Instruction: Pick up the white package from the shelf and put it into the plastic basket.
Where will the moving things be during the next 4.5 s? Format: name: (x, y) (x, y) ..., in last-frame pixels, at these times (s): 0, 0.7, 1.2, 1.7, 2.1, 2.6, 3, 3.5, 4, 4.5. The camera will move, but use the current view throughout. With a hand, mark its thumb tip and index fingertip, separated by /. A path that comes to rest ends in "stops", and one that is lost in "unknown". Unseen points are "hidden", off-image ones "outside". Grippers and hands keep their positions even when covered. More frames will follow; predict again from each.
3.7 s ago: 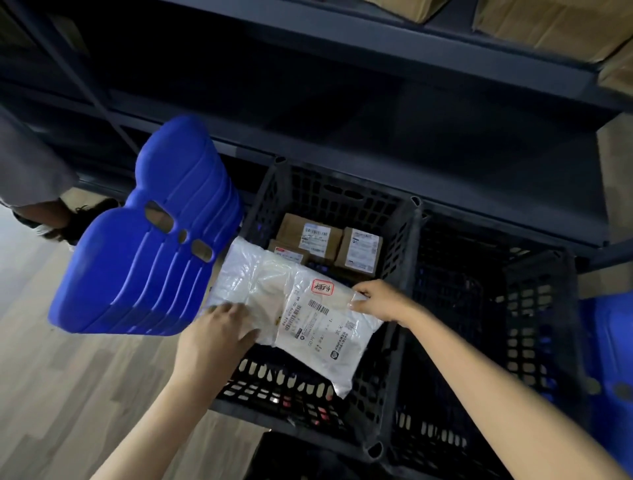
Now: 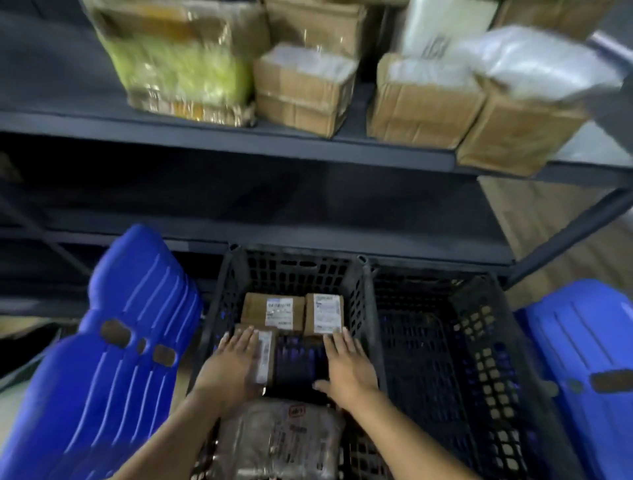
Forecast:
small white mailer with blue stamp: (534, 61) (534, 61) (534, 61) (535, 57) (560, 51) (597, 83) (456, 184) (425, 138) (430, 124) (383, 176)
left hand: (262, 379)/(256, 323) (403, 159)/(372, 62) (499, 78)/outside (518, 80)/outside (510, 83)/outside (532, 146)/(512, 31) (443, 122)/(450, 113) (374, 102)/(359, 111) (401, 153)/(390, 156) (367, 194)/(359, 193)
right hand: (312, 378)/(328, 328) (470, 152)/(520, 84) (582, 86)/outside (540, 103)/(581, 32) (586, 100)/(609, 34) outside/(618, 64) (542, 155)/(508, 128) (493, 181)/(477, 155) (458, 157)/(451, 140) (411, 202)/(417, 201)

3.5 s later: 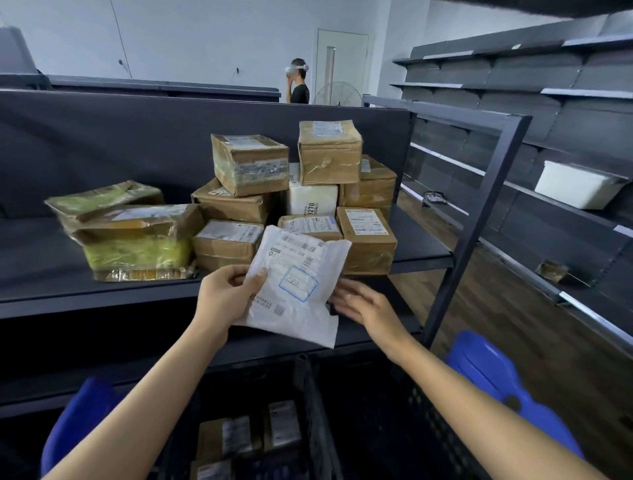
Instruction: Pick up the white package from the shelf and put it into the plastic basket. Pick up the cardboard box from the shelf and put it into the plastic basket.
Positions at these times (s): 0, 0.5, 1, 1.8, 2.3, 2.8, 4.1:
small white mailer with blue stamp: (294, 284) (286, 286) (276, 309) (268, 453) outside outside (271, 478)
left hand: (265, 269)/(259, 272) (278, 299)/(280, 295) (272, 319)/(270, 316) (218, 451)/(213, 444) (236, 476)/(231, 460) outside/(234, 461) (258, 365)/(237, 330)
right hand: (343, 294)/(332, 281) (309, 293)/(309, 281) (301, 316)/(305, 314) (289, 465)/outside outside outside (277, 368)/(297, 338)

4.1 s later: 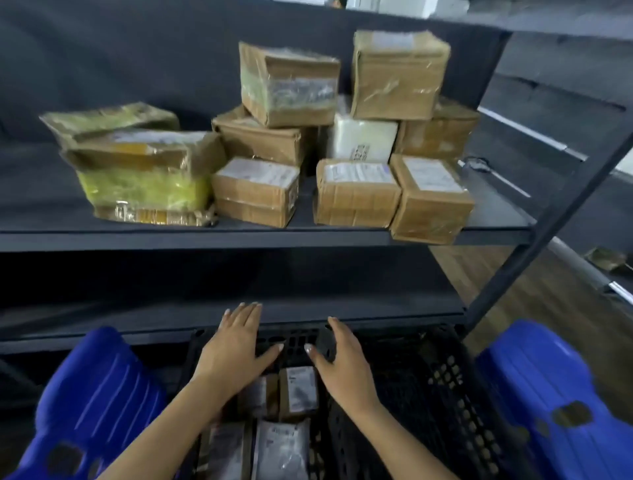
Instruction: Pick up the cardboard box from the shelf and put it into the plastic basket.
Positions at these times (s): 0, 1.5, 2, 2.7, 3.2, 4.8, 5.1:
tan cardboard box with orange-logo label: (398, 75) (401, 66) (392, 69) (460, 110) (460, 220) (445, 290) (425, 244)
left hand: (283, 337)/(260, 293) (385, 103)/(355, 75) (382, 93)/(356, 82) (462, 157)/(429, 135) (438, 266)/(443, 262) (391, 327)/(392, 332) (374, 265)/(382, 262)
right hand: (306, 342)/(330, 309) (419, 93)/(436, 77) (408, 95)/(420, 74) (472, 180)/(479, 146) (479, 308)/(502, 244) (505, 234)/(481, 226) (535, 204)/(505, 182)

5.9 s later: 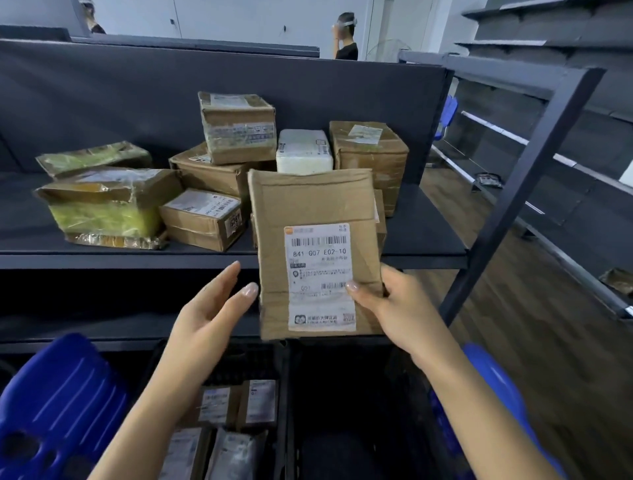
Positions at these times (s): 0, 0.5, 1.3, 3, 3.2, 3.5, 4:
tan cardboard box with orange-logo label: (316, 253) (325, 273) (363, 334) hidden (323, 417) (323, 410) (323, 410)
left hand: (255, 291)/(246, 257) (280, 287)/(290, 267) (299, 325)/(293, 304) (307, 398)/(293, 375) (306, 398)/(291, 375) (311, 396)/(298, 368) (307, 339)/(290, 299)
right hand: (345, 282)/(342, 272) (361, 288)/(353, 277) (394, 345)/(389, 345) unknown

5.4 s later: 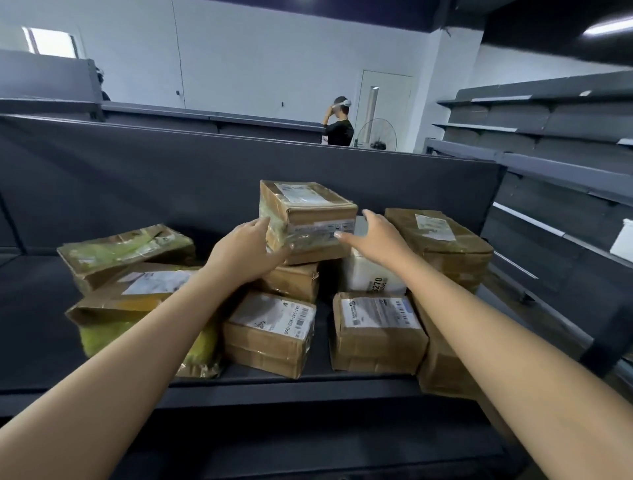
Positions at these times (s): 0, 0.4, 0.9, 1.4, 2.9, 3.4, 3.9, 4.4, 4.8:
cardboard box wrapped in shiny tape: (308, 221) (310, 221) (313, 230) (321, 306) outside outside outside outside outside
left hand: (294, 242)/(276, 223) (304, 234)/(280, 224) (302, 247)/(288, 226) (300, 350)/(283, 284) outside outside outside outside outside
right hand: (334, 232)/(365, 207) (324, 226)/(338, 211) (326, 239)/(340, 224) (336, 339)/(367, 312) outside outside outside outside outside

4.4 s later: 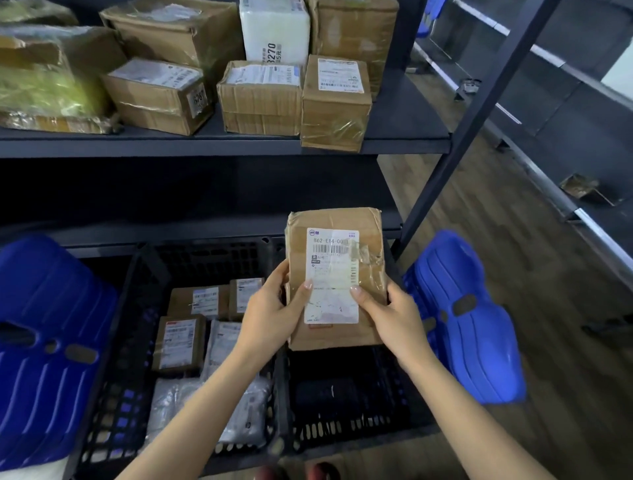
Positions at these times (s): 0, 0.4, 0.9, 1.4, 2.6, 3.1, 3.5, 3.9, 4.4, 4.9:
cardboard box wrapped in shiny tape: (335, 278) (366, 324) (368, 344) (360, 313) (350, 302) stops
left hand: (310, 280)/(298, 255) (348, 329)/(342, 312) (352, 347)/(352, 339) (348, 318)/(345, 310) (344, 307)/(334, 289) (344, 303)/(334, 285) (335, 227)/(320, 196) (263, 122)/(237, 74) (190, 72)/(162, 17) (300, 80)/(278, 34)
right hand: (352, 290)/(357, 276) (380, 331)/(384, 319) (379, 348)/(380, 346) (370, 318)/(376, 319) (361, 305)/(371, 302) (353, 295)/(365, 280) (354, 233)/(369, 206) (316, 128)/(341, 92) (272, 85)/(319, 55) (346, 81)/(390, 51)

